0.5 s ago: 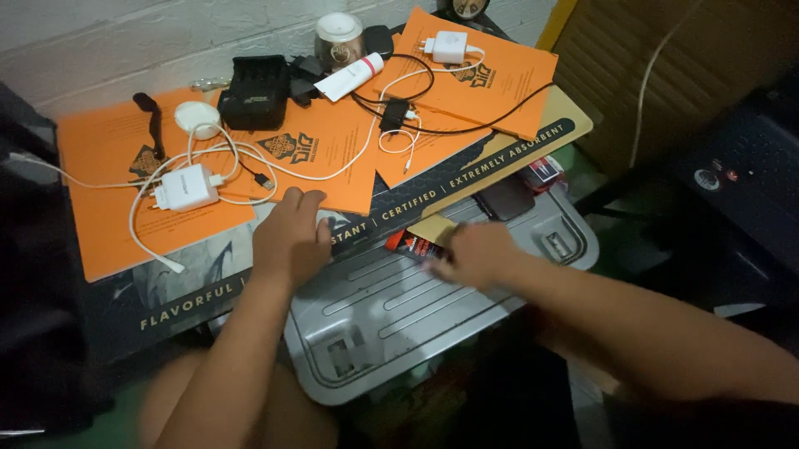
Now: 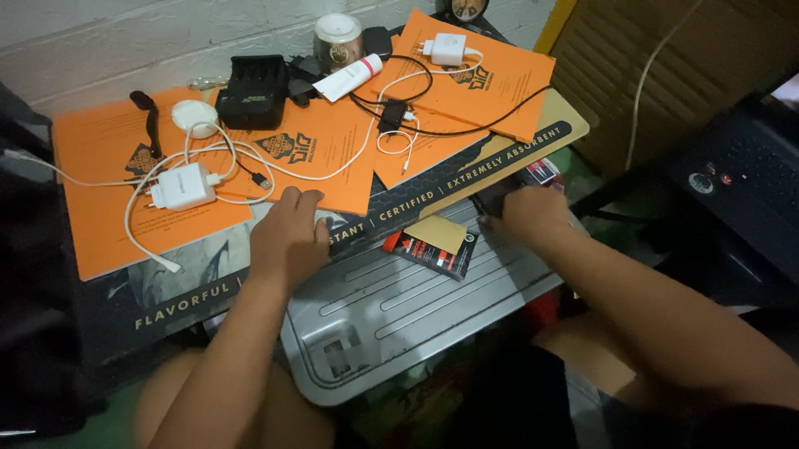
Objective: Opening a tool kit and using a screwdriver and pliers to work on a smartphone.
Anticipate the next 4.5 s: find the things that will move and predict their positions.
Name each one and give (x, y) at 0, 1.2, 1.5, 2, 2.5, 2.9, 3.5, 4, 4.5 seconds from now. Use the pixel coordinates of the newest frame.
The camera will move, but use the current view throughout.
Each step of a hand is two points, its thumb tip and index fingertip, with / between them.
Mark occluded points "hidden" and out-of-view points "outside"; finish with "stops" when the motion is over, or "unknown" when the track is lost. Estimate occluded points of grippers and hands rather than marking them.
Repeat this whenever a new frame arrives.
dark brown tool kit case: (497, 200) (488, 209) (482, 214) (435, 248) (395, 257) (394, 254) (392, 256) (387, 236) (370, 246)
left hand: (320, 220)/(319, 198) (322, 222)/(321, 199) (326, 226)/(328, 205) (445, 297)/(413, 241) (408, 258)/(442, 283) (396, 249)/(428, 273) (416, 260)/(440, 271) (374, 244)/(376, 228) (373, 245)/(390, 236)
right hand: (496, 222)/(523, 227) (471, 233)/(515, 220) (464, 240)/(511, 226) (447, 285)/(467, 261) (395, 303)/(407, 254) (394, 293)/(407, 252) (408, 298)/(406, 234) (404, 243)/(406, 223) (383, 279)/(385, 224)

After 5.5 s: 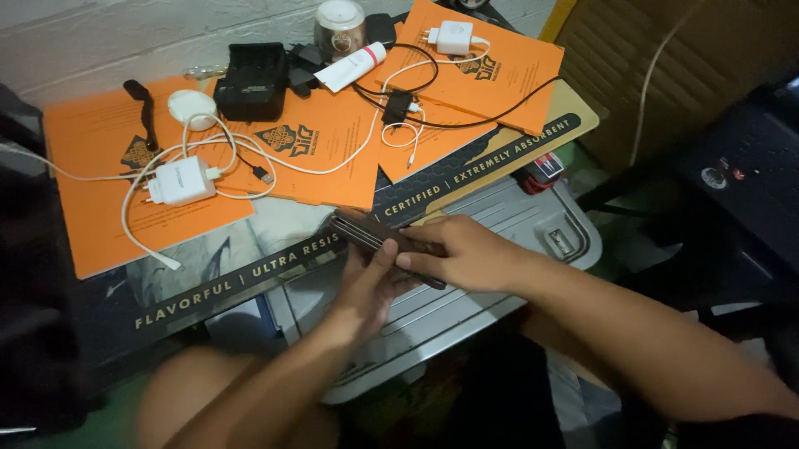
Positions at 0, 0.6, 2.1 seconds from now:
left hand: (393, 238)/(385, 229) (389, 239)/(394, 226) (370, 258)/(382, 263)
right hand: (399, 261)/(397, 245) (421, 220)/(431, 259) (452, 215)/(439, 199)

